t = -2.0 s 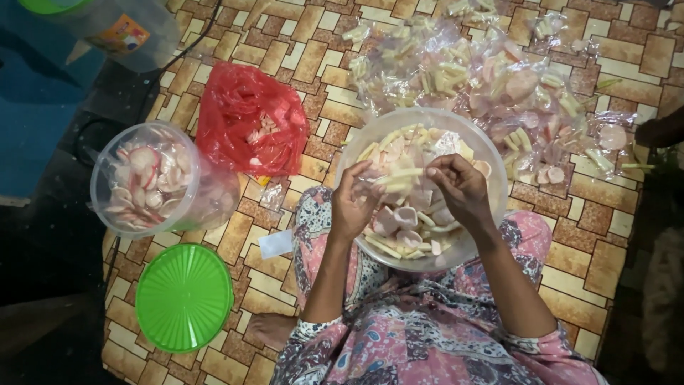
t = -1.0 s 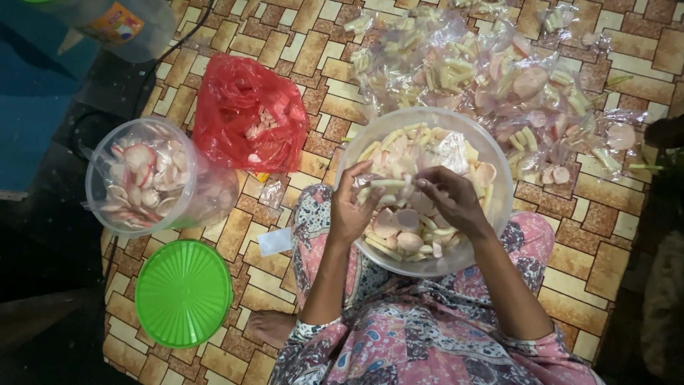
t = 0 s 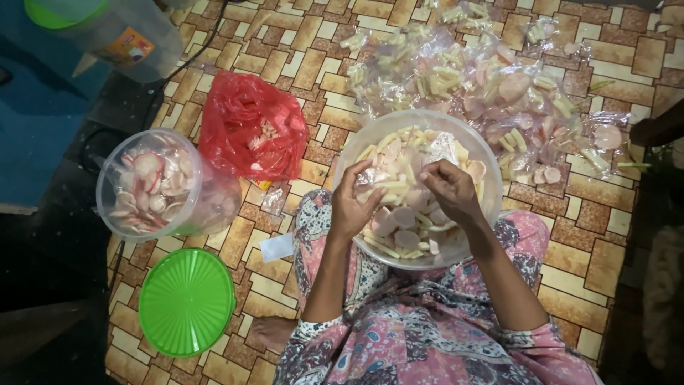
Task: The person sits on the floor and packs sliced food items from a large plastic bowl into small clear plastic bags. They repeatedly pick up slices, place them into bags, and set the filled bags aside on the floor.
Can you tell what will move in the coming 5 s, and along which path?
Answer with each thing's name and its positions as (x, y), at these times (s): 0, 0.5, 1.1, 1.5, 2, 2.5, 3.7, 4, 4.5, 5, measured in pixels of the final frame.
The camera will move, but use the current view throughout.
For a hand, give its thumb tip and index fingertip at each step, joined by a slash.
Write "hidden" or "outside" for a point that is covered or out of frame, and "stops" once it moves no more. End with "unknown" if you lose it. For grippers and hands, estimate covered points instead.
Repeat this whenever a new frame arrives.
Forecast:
small clear plastic bag of food slices: (393, 187) (391, 203) (396, 210) (393, 209) (394, 206) (394, 209) (394, 212) (393, 212) (393, 210) (395, 201)
left hand: (386, 191)/(370, 162) (389, 196)/(385, 180) (393, 202)/(395, 199) (395, 203)/(396, 200) (395, 196)/(396, 193) (399, 203)/(395, 190) (390, 203)/(387, 202) (388, 200)/(384, 199) (387, 196)/(384, 195) (383, 189)/(382, 189)
right hand: (421, 175)/(419, 172) (403, 197)/(401, 192) (401, 204)/(407, 203) (402, 207)/(406, 206) (404, 204)/(408, 202) (407, 206)/(409, 205) (403, 208)/(407, 207) (402, 206)/(407, 207) (407, 204)/(409, 202) (409, 198)/(415, 203)

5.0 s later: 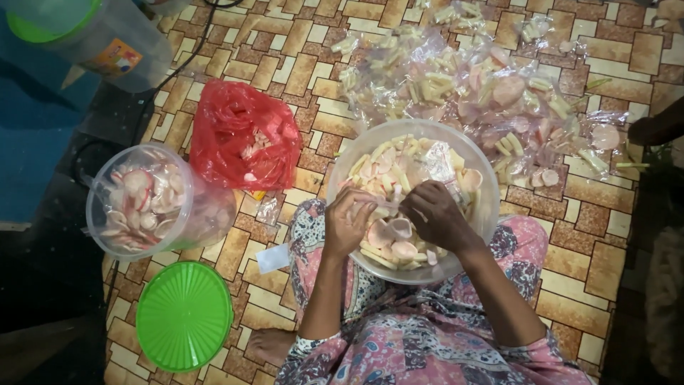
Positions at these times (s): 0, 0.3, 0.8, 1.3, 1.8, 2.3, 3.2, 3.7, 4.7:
left hand: (374, 203)/(373, 202) (378, 207)/(377, 207) (380, 208)/(378, 207) (380, 211)/(379, 209) (376, 210)/(375, 210) (383, 214)/(382, 210) (384, 212)/(383, 209) (388, 213)/(386, 210) (389, 218)/(388, 214)
right hand: (402, 209)/(408, 214) (397, 211)/(399, 202) (403, 211)/(404, 212) stops

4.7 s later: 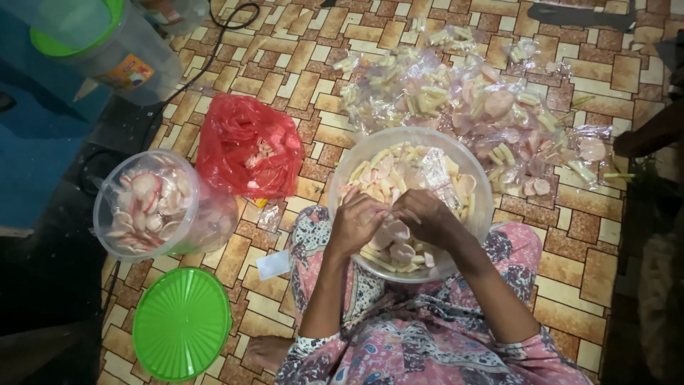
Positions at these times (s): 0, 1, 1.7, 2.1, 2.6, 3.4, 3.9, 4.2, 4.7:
small clear plastic bag of food slices: (387, 224) (405, 185) (492, 50) hidden hidden hidden hidden hidden hidden
small clear plastic bag: hidden hidden hidden hidden hidden (425, 185) (429, 183) (438, 188) (402, 185)
left hand: (387, 214)/(387, 210) (384, 208)/(370, 181) (383, 194)/(375, 176) (380, 192)/(375, 177) (381, 196)/(379, 186) (382, 206)/(377, 198) (381, 207)/(378, 200) (380, 206)/(377, 199) (392, 218)/(380, 195)
right hand: (396, 216)/(398, 214) (436, 182)/(435, 182) (509, 69)/(513, 55) (463, 130)/(465, 125) (428, 199)/(419, 176) (430, 214)/(426, 183) (433, 200)/(436, 185) (452, 172)/(453, 168) (393, 203)/(394, 192)

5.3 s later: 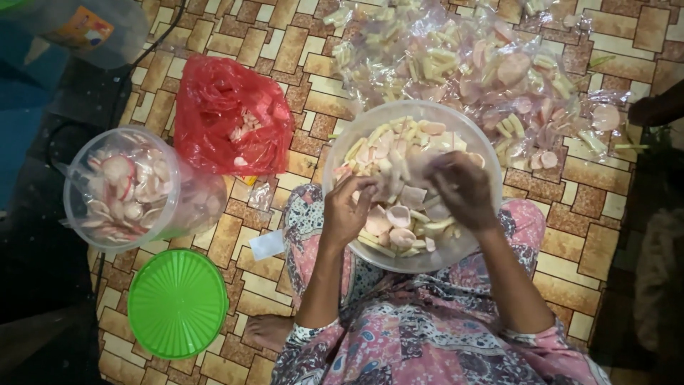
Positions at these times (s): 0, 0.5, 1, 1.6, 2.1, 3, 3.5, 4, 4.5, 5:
small clear plastic bag: (404, 175) (412, 172) (390, 194) (384, 205) (380, 190) (393, 185) (390, 191) (389, 187) (395, 202) (390, 213)
left hand: (375, 188)/(378, 184) (366, 186)/(370, 180) (367, 188)/(368, 185) (373, 204)/(380, 193) (367, 196)/(354, 170) (373, 188)/(371, 180) (362, 187)/(362, 186) (356, 189)/(351, 180) (385, 209)/(385, 201) (390, 211)/(386, 202)
right hand: (427, 172)/(430, 166) (463, 158)/(460, 157) (409, 195)/(409, 186) (378, 212)/(377, 184) (399, 186)/(396, 169) (416, 168)/(417, 171) (416, 172)/(417, 176) (426, 166)/(423, 168) (404, 188)/(405, 181) (392, 205)/(393, 193)

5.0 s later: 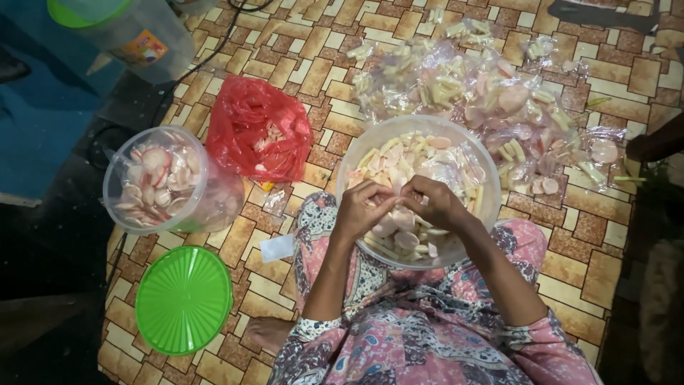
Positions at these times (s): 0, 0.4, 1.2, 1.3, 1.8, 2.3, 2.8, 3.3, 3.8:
small clear plastic bag: (398, 206) (398, 205) (397, 197) (398, 194) (401, 184) (397, 187) (394, 193) (391, 193) (394, 202)
left hand: (397, 202)/(394, 194) (398, 202)/(397, 196) (394, 190)/(394, 190) (393, 190)/(392, 190) (396, 190)/(396, 188) (380, 183)/(383, 186) (380, 185)/(384, 183) (372, 182)/(377, 187) (395, 203)/(396, 192)
right hand: (400, 201)/(401, 191) (397, 206)/(397, 196) (406, 193)/(403, 187) (407, 192)/(403, 191) (412, 185)/(405, 191) (415, 187)/(410, 196) (411, 195)/(406, 187) (415, 195)/(407, 191) (416, 204)/(405, 201)

